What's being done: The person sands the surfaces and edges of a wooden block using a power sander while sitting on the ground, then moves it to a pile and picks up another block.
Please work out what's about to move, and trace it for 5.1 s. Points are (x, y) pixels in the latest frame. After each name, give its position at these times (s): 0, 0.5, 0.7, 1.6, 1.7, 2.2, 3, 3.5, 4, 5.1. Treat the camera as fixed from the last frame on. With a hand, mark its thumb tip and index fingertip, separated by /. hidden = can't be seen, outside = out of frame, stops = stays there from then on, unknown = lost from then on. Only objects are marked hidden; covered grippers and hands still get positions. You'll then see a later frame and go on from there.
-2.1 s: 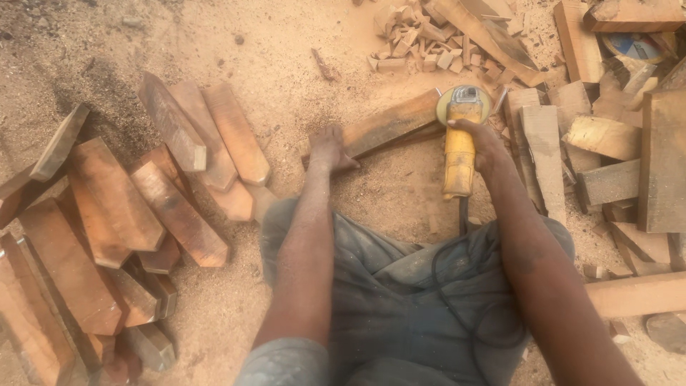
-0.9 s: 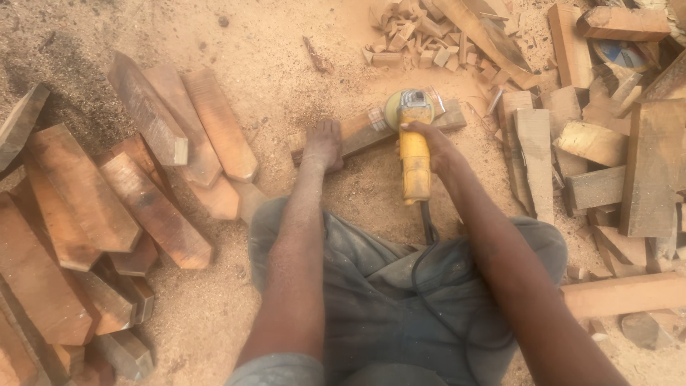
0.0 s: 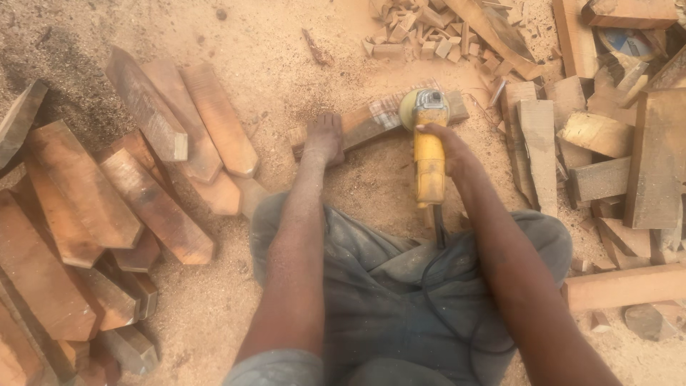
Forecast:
yellow corded power sander: (429, 146) (414, 143) (409, 131) (538, 110) (542, 108) (536, 109) (510, 116) (418, 140) (455, 127) (432, 151)
wooden block with pointed end: (379, 117) (380, 114) (377, 111) (388, 114) (382, 123) (399, 147) (390, 123) (387, 124) stops
left hand: (332, 149)/(334, 123) (332, 148)/(334, 123) (328, 146)/(331, 121) (393, 143)/(377, 115) (396, 137)/(372, 111) (384, 167)/(386, 112) (384, 149)/(372, 97) (330, 158)/(323, 122) stops
right hand: (419, 129)/(419, 133) (403, 126)/(405, 130) (397, 112)/(397, 118) (550, 90)/(540, 90) (554, 87)/(542, 86) (545, 85)/(533, 84) (512, 94)/(507, 96) (406, 121)/(406, 125) (448, 104)/(446, 110) (421, 135)/(422, 137)

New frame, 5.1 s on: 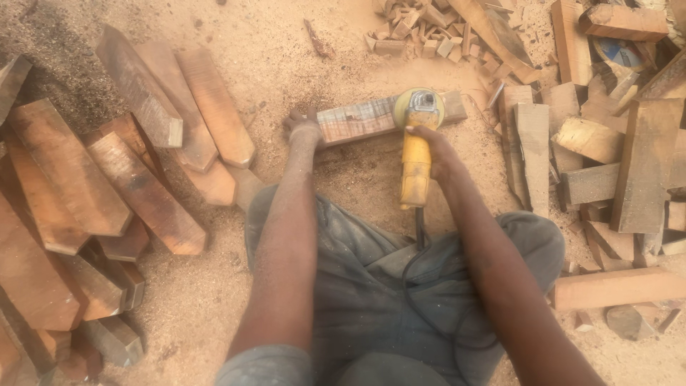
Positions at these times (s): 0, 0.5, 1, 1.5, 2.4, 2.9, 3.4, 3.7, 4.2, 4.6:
yellow corded power sander: (417, 147) (443, 130) (405, 133) (432, 137) (529, 104) (501, 122) (459, 119) (411, 131) (465, 120) (405, 135)
wooden block with pointed end: (370, 118) (369, 116) (359, 116) (363, 115) (385, 97) (388, 108) (380, 112) (380, 115) (384, 109) (384, 109)
left hand: (310, 150)/(309, 114) (306, 151)/(302, 113) (307, 148)/(301, 113) (315, 149)/(301, 108) (366, 122)/(362, 91) (341, 118)/(338, 117) (332, 125)/(338, 124) (329, 122)/(338, 116) (329, 121)/(339, 114) (329, 120)/(335, 118)
right hand: (406, 130)/(407, 134) (438, 106)/(432, 113) (396, 113)/(394, 120) (429, 114)/(425, 120) (544, 85)/(524, 78) (509, 92)/(498, 93) (456, 96)/(452, 99) (400, 109)/(399, 114) (461, 94)/(456, 97) (399, 111)/(397, 115)

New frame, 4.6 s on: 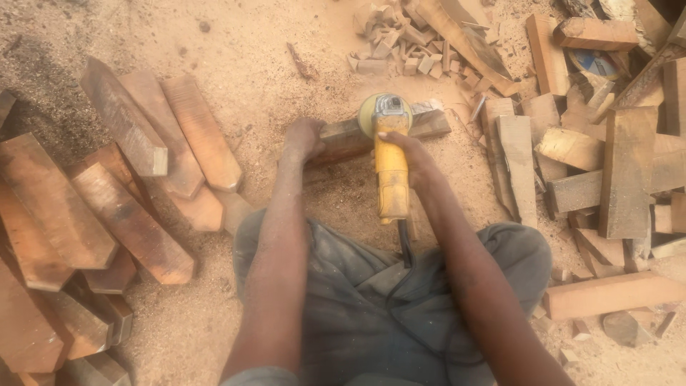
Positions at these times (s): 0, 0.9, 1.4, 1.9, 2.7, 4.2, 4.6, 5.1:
yellow corded power sander: (391, 155) (530, 126) (542, 120) (531, 118) (523, 119) (429, 142) (419, 138) (444, 140)
left hand: (317, 141)/(323, 138) (378, 133)/(363, 127) (371, 130)/(371, 104) (366, 127)/(388, 94) (358, 140)/(356, 107) (331, 136)/(333, 130) (329, 137)/(332, 130) (325, 138)/(327, 133)
right hand: (384, 133)/(383, 136) (540, 106)/(532, 102) (560, 98)/(546, 91) (545, 96)/(533, 93) (535, 96)/(524, 94) (423, 118)/(422, 119) (412, 115)/(410, 120) (443, 116)/(437, 119)

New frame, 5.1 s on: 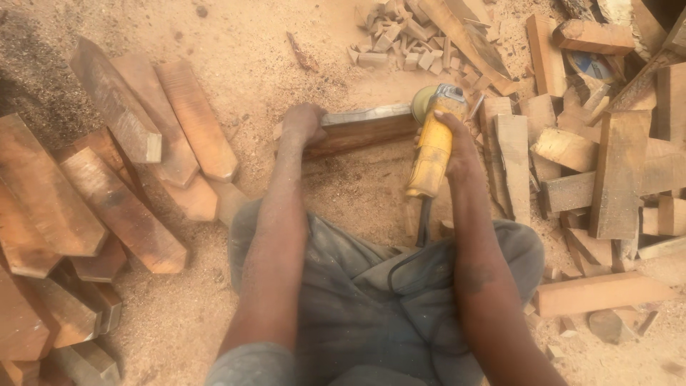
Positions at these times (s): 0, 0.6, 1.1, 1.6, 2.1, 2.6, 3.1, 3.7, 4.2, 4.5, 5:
yellow corded power sander: (435, 139) (438, 135) (385, 145) (413, 130) (409, 134) (392, 151) (402, 152) (418, 149) (409, 134) (423, 143) (495, 135)
wooden block with pointed end: (356, 123) (353, 122) (343, 128) (347, 127) (346, 129) (347, 128) (350, 129) (352, 127) (351, 127) (354, 120) (366, 125)
left hand: (318, 134)/(320, 130) (329, 113)/(324, 124) (303, 112)/(298, 134) (306, 115)/(306, 131) (306, 119)/(306, 135) (307, 115)/(309, 131) (310, 115)/(311, 131) (309, 116)/(308, 133) (305, 118)/(307, 135) (314, 109)/(309, 125) (396, 143)/(387, 98)
right hand: (434, 116)/(429, 119) (437, 113)/(432, 115) (370, 127)/(370, 132) (402, 110)/(403, 116) (399, 116)/(398, 121) (382, 133)/(383, 138) (393, 135)/(394, 140) (410, 129)/(409, 134) (401, 113)/(398, 120) (419, 120)/(417, 126) (489, 118)/(489, 120)

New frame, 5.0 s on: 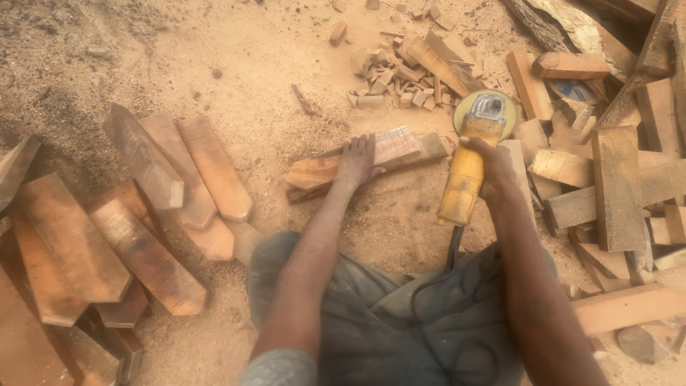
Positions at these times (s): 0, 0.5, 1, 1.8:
yellow corded power sander: (472, 157) (490, 147) (475, 162) (426, 167)
wooden block with pointed end: (354, 159) (361, 164) (370, 159) (355, 160)
left hand: (383, 172)/(370, 133) (350, 144)/(337, 146) (353, 178)/(345, 140) (310, 150)/(293, 150)
right hand: (462, 142)/(465, 143) (490, 130)/(484, 130) (472, 143)/(467, 142) (415, 149)/(417, 152)

